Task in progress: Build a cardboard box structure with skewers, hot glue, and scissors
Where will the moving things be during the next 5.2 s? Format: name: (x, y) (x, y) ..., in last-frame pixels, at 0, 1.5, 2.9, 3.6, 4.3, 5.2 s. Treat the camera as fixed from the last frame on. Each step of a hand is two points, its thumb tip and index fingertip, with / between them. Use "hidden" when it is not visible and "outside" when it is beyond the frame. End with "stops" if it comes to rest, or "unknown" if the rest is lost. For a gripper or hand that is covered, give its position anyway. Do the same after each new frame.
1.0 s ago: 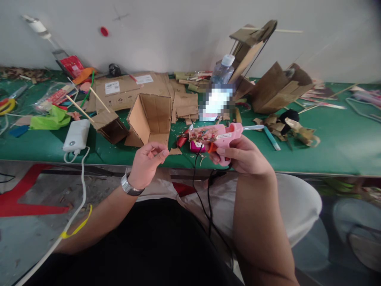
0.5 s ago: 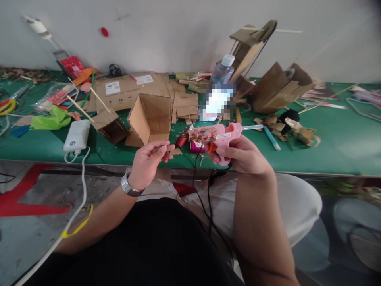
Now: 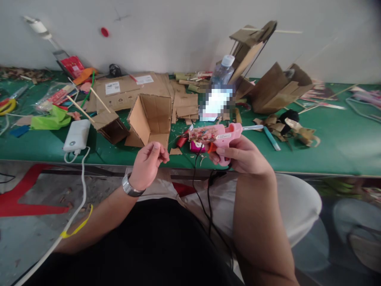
pink hot glue gun: (215, 137) (207, 141) (200, 155) (217, 156) (229, 127) (219, 135)
left hand: (160, 142)/(163, 153) (163, 146)/(164, 143) (161, 145)/(160, 144) (175, 143)/(173, 145) (178, 142)/(175, 142) (177, 136)/(173, 133)
right hand: (215, 149)/(218, 154) (203, 152)/(204, 155) (203, 166)/(193, 162) (218, 168)/(204, 159) (223, 140)/(219, 140) (215, 146)/(219, 153)

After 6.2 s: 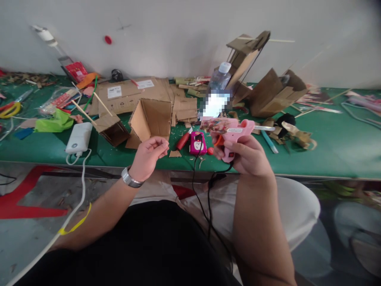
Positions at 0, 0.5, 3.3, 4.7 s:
pink hot glue gun: (229, 131) (220, 131) (207, 134) (198, 134)
left hand: (170, 144)/(167, 146) (140, 175)/(140, 173) (121, 176)/(124, 173) (160, 190)/(153, 194)
right hand: (223, 142)/(220, 143) (215, 141)/(215, 144) (200, 144)/(204, 150) (194, 145)/(200, 154)

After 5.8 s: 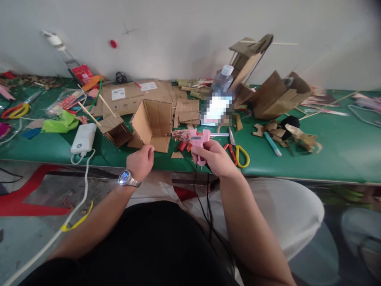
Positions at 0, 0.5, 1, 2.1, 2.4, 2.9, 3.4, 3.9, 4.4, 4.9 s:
pink hot glue gun: (194, 138) (195, 138) (195, 139) (193, 138) (193, 139) (191, 139) (191, 139) (183, 143) (176, 143) (170, 140)
open three-walled cardboard box: (152, 126) (152, 126) (149, 127) (148, 133) (151, 136) (150, 136) (150, 136) (147, 134) stops
left hand: (151, 149)/(151, 149) (147, 155)/(146, 150) (164, 157)/(155, 146) (162, 163)/(155, 151) (155, 163)/(157, 158) (152, 163)/(155, 154) stops
right hand: (189, 147)/(196, 155) (189, 147)/(196, 156) (189, 148)/(196, 157) (188, 148)/(196, 157) (188, 149)/(195, 157) (186, 149)/(193, 157) (186, 149)/(192, 157) (179, 153)/(179, 153) (172, 152)/(171, 152) (164, 149)/(170, 151)

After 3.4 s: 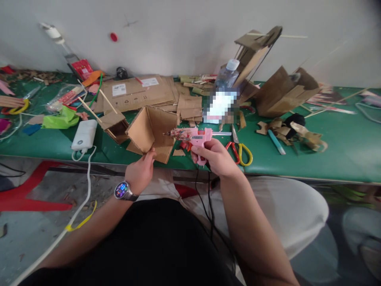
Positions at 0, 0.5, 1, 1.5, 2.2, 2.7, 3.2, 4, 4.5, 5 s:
pink hot glue gun: (195, 137) (186, 141) (179, 140) (173, 137) stops
left hand: (152, 161)/(154, 152) (152, 161)/(153, 152) (153, 160)/(155, 150) (154, 160)/(156, 151) (154, 159)/(154, 153) (154, 159)/(156, 152) (153, 163)/(155, 153) (152, 159)/(151, 149) (152, 159)/(148, 157) (165, 165)/(160, 155)
right hand: (189, 146)/(195, 154) (182, 151)/(181, 150) (175, 150)/(173, 149) (167, 146)/(173, 149) (168, 144)/(168, 143) (169, 145)/(165, 143) stops

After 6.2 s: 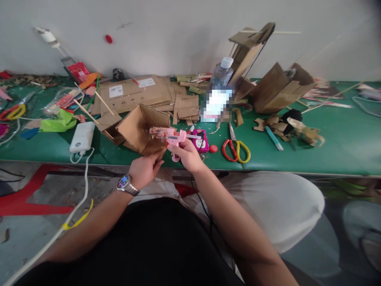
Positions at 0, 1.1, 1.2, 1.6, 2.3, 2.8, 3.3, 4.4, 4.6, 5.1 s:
pink hot glue gun: (170, 136) (170, 136) (170, 136) (170, 136) (179, 134) (186, 132) (201, 126) (203, 131) (204, 132) (229, 130)
open three-walled cardboard box: (143, 130) (143, 130) (143, 130) (144, 131) (145, 131) (145, 132) (153, 131) stops
small cardboard box with two skewers: (110, 128) (110, 128) (110, 128) (110, 128) (110, 128) (110, 128) (110, 128) (99, 149) (97, 153) (137, 148)
left hand: (161, 161)/(161, 149) (162, 161)/(163, 152) (162, 161)/(163, 153) (161, 162)/(157, 165) (162, 161)/(163, 161) (154, 162)/(156, 153) (175, 167)/(177, 165) unknown
right hand: (165, 145)/(166, 146) (165, 145)/(166, 146) (165, 145)/(166, 146) (165, 145)/(161, 142) (173, 143)/(171, 142) (182, 142)/(180, 143) (196, 137)/(192, 136) (195, 141)/(192, 139) (195, 144)/(191, 141) (199, 139)/(210, 138)

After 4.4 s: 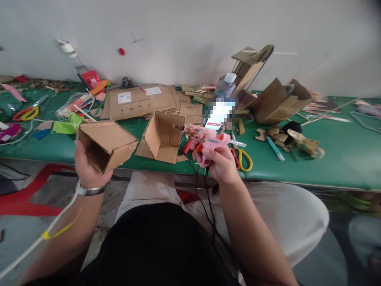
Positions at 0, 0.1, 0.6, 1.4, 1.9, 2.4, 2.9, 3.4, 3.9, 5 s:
pink hot glue gun: (208, 140) (210, 141) (233, 140) (201, 141) (196, 142) (191, 147) (190, 146) (190, 147) (188, 146) (185, 144)
small cardboard box with two skewers: (113, 153) (112, 156) (157, 154) (173, 134) (171, 146) (170, 145) (168, 145) (169, 145) (169, 144) (165, 142)
right hand: (201, 148)/(197, 146) (201, 151)/(196, 148) (205, 146)/(215, 146) (175, 150)/(189, 121) (173, 149)/(186, 123) (169, 155)/(176, 135) (168, 157)/(176, 131) (169, 156)/(176, 131) (168, 156)/(176, 129) (169, 153)/(175, 144)

